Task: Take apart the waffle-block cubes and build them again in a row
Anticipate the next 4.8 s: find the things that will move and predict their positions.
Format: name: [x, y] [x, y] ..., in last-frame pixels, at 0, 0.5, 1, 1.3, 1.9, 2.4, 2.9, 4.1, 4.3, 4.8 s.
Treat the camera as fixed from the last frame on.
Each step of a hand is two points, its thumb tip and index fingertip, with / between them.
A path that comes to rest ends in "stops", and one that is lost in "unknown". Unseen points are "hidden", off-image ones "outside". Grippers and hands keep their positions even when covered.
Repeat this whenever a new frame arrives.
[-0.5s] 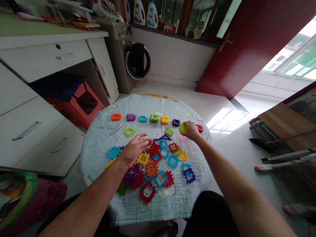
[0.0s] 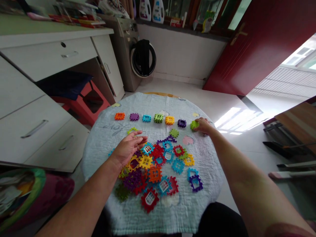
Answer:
red solid waffle tile: [173, 186] [173, 186] [173, 186] [173, 186] [173, 186] [173, 186] [173, 186] [173, 186] [173, 186] [171, 178]
left hand: [143, 139]/[142, 133] [142, 138]/[141, 133] [129, 133]/[128, 128] [128, 133]/[127, 128] [129, 135]/[129, 130] [132, 137]/[131, 133] [152, 155]/[151, 146] [154, 161]/[158, 156] [147, 155]/[152, 150] [144, 177]/[150, 170]
right hand: [194, 130]/[194, 122] [194, 129]/[195, 119] [188, 149]/[185, 145] [199, 157]/[192, 153] [186, 155]/[185, 148] [180, 154]/[178, 154] [177, 155]/[179, 145] [177, 158]/[176, 146] [172, 166]/[170, 155] [166, 183]/[162, 179]

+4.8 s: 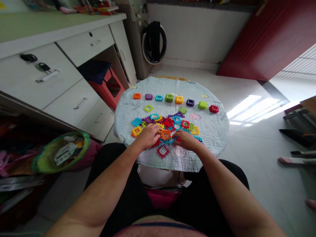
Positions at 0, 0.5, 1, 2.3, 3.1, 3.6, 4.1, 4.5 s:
blue waffle tile stack with white window: [172, 140] [177, 132] [181, 124] [179, 120] [165, 123] stops
red solid waffle tile: [179, 140] [181, 133] stops
left hand: [159, 135]/[163, 131] [164, 129]/[166, 128] [158, 127]/[162, 120] [159, 121]/[162, 117] [151, 120]/[154, 116] [161, 126]/[164, 118] [164, 126]/[165, 118] [164, 127]/[167, 116]
right hand: [175, 142]/[172, 140] [181, 126]/[179, 127] [184, 123]/[182, 122] [182, 126]/[180, 117] [163, 129]/[164, 118] [165, 128]/[164, 119] [167, 127]/[165, 115] [169, 128]/[166, 117]

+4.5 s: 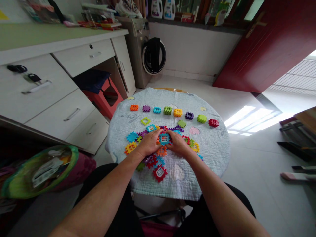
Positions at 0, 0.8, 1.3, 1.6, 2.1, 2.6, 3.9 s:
blue waffle tile stack with white window: [164, 139] [157, 110] stops
left hand: [162, 144]/[165, 132] [154, 114]/[156, 107] [155, 114]/[157, 108] [156, 114]/[158, 108] [155, 114]/[157, 109] [156, 114]/[158, 108] [132, 138]/[134, 132]
right hand: [167, 145]/[164, 133] [174, 140]/[171, 131] [176, 142]/[175, 136] [178, 143]/[175, 135] [177, 143]/[175, 136] [176, 139]/[178, 130] [193, 137]/[192, 134]

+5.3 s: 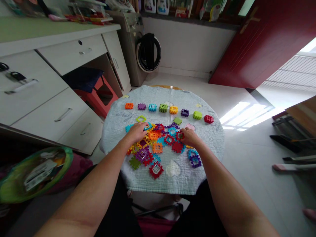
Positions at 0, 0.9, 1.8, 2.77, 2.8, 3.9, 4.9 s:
red solid waffle tile: [177, 147] [176, 146] [190, 132] [209, 118] stops
red waffle frame tile: [181, 135] [169, 140] stops
right hand: [181, 140]/[180, 133] [175, 151]/[179, 142] [190, 137]/[190, 129] [211, 122]/[210, 115] [211, 122]/[210, 114] [209, 122]/[212, 111] [178, 146]/[174, 141]

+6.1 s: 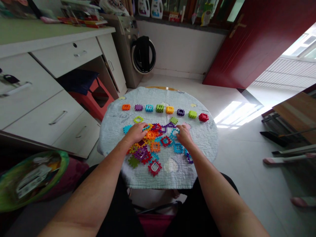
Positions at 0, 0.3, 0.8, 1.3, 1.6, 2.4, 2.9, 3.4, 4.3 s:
red waffle frame tile: [166, 141] [165, 141] [171, 135] [174, 133] [173, 133] [169, 132] stops
right hand: [179, 134]/[176, 127] [164, 148]/[163, 136] [176, 134]/[172, 133] [180, 133]/[178, 129] [175, 136]/[173, 133] [167, 148]/[167, 139] [174, 136]/[170, 133] [178, 151]/[177, 146] [176, 138]/[171, 136]

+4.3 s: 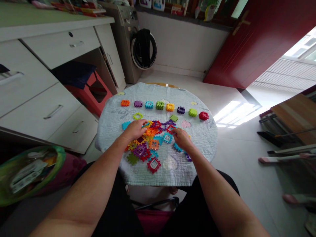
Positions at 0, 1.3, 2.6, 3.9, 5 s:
blue waffle tile stack with white window: [168, 138] [168, 138] [163, 137] [162, 135] [149, 103]
left hand: [146, 129]/[149, 124] [145, 128]/[147, 124] [162, 142]/[166, 130] [159, 139]/[162, 130] [147, 108]/[148, 101]
right hand: [175, 136]/[170, 134] [174, 148]/[176, 138] [165, 143]/[162, 134] [163, 141]/[161, 129] [168, 137]/[165, 127]

